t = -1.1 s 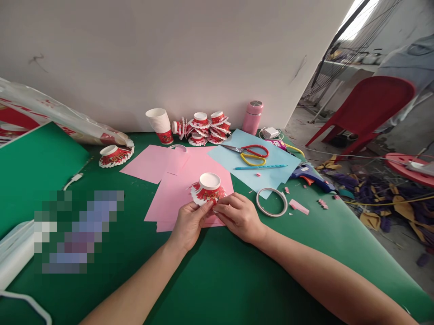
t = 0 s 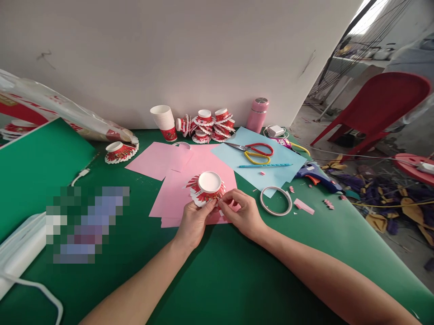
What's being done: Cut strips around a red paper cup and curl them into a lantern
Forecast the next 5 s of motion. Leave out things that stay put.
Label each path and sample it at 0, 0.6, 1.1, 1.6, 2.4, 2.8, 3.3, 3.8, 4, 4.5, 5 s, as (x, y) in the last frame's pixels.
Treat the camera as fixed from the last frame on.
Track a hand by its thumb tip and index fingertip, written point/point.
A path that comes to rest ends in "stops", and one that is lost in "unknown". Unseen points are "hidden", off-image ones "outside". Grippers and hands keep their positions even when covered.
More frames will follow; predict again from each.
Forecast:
red and white fringed paper cup: (208, 188) (209, 187) (206, 178) (208, 179) (211, 180) (209, 182) (200, 178) (198, 178) (200, 180) (204, 184) (200, 181)
left hand: (217, 198)/(218, 194) (218, 199)/(219, 195) (208, 190)/(212, 191) (213, 196)/(214, 195) (215, 197)/(214, 195) (214, 197)/(215, 194) (207, 189)/(205, 187) (204, 188)/(204, 184) (206, 189)/(206, 184) (211, 194)/(211, 187) (207, 190)/(204, 185)
right hand: (221, 201)/(221, 207) (218, 200)/(222, 204) (213, 188)/(217, 194) (213, 190)/(217, 197) (216, 189)/(220, 198) (214, 192)/(218, 200) (222, 188)/(220, 191) (217, 197)/(210, 193) (216, 196)/(213, 197) (221, 189)/(220, 191) (213, 204)/(206, 203)

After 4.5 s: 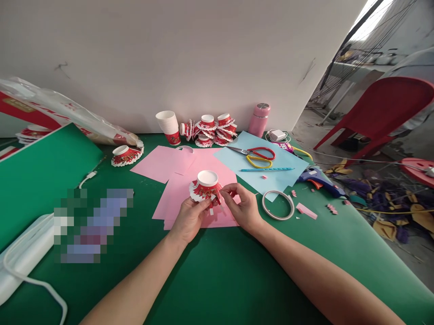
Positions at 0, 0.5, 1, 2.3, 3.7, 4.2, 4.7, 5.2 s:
right hand: (223, 192)/(222, 194) (215, 207)/(208, 206) (212, 209)/(207, 206) (209, 208)/(210, 206) (216, 198)/(217, 202) (215, 195)/(218, 201) (214, 195)/(220, 200) (218, 192)/(221, 200)

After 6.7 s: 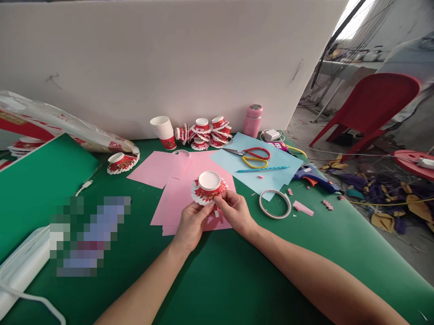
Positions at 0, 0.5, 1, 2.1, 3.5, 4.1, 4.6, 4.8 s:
red and white fringed paper cup: (209, 188) (209, 188) (208, 189) (199, 186) (206, 191) (198, 189) stops
left hand: (214, 202)/(215, 197) (213, 201)/(214, 200) (212, 201)/(211, 199) (203, 195)/(201, 193) (211, 201)/(211, 193) (204, 196)/(201, 190) stops
right hand: (214, 196)/(218, 204) (213, 197)/(218, 205) (214, 196)/(216, 207) (215, 203)/(214, 202) (222, 189)/(219, 195) (207, 214)/(204, 210) (206, 217)/(203, 212) (208, 210)/(205, 205)

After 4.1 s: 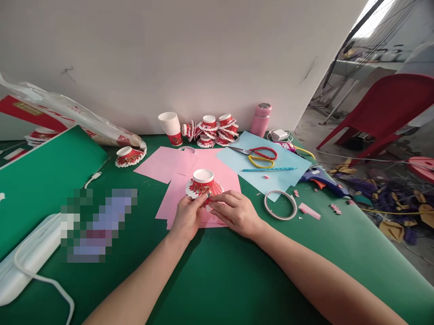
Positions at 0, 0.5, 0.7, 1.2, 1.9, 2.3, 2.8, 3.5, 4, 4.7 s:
left hand: (209, 192)/(206, 187) (210, 192)/(207, 188) (211, 193)/(208, 189) (212, 194)/(209, 193) (212, 194)/(209, 193) (214, 195)/(211, 193) (214, 195)/(212, 195) (215, 196)/(212, 195) (215, 198)/(214, 192) (221, 201)/(218, 194)
right hand: (212, 210)/(209, 207) (210, 213)/(208, 209) (213, 207)/(210, 202) (217, 202)/(213, 200) (210, 209)/(210, 203) (215, 205)/(212, 203) (216, 206)/(213, 204) (218, 202)/(216, 205) (217, 198)/(219, 204) (219, 197)/(223, 203)

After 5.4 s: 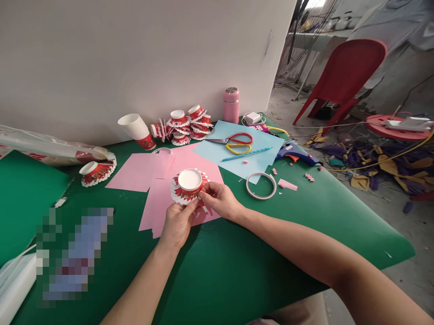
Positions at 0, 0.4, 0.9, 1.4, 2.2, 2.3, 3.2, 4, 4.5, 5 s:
red and white fringed paper cup: (189, 186) (195, 180) (192, 185) (191, 185) (190, 186) (190, 186) (191, 185) (189, 187) (180, 186) (179, 185)
left hand: (201, 197)/(200, 192) (197, 194)/(201, 194) (201, 198)/(199, 196) (201, 198)/(200, 197) (203, 199)/(201, 194) (202, 199)/(201, 193) (197, 195)/(199, 194) (199, 196)/(199, 192) (190, 192)/(188, 191) (186, 191)/(187, 185)
right hand: (199, 193)/(204, 198) (203, 188)/(207, 194) (201, 191)/(206, 196) (200, 191)/(205, 197) (199, 192)/(204, 197) (199, 193)/(204, 198) (198, 191)/(204, 196) (199, 190)/(204, 198) (205, 191)/(204, 190) (203, 198)/(195, 194)

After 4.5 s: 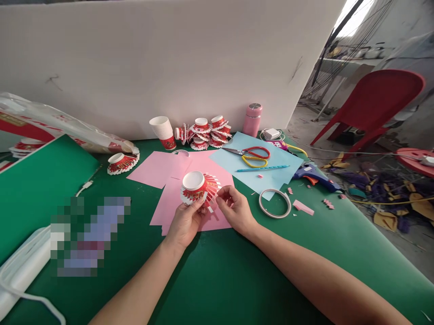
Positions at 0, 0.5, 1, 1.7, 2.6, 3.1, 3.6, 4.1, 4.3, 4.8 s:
left hand: (206, 196)/(203, 195) (202, 195)/(203, 190) (210, 201)/(211, 194) (204, 197)/(203, 194) (205, 197)/(204, 194) (206, 198)/(206, 196) (205, 198)/(208, 199) stops
right hand: (219, 198)/(218, 197) (216, 205)/(209, 199) (219, 194)/(220, 198) (212, 207)/(207, 210) (207, 211)/(207, 210) (209, 208)/(206, 204) (209, 204)/(209, 206) (207, 203)/(212, 204) (207, 199)/(213, 200) (204, 198)/(212, 199)

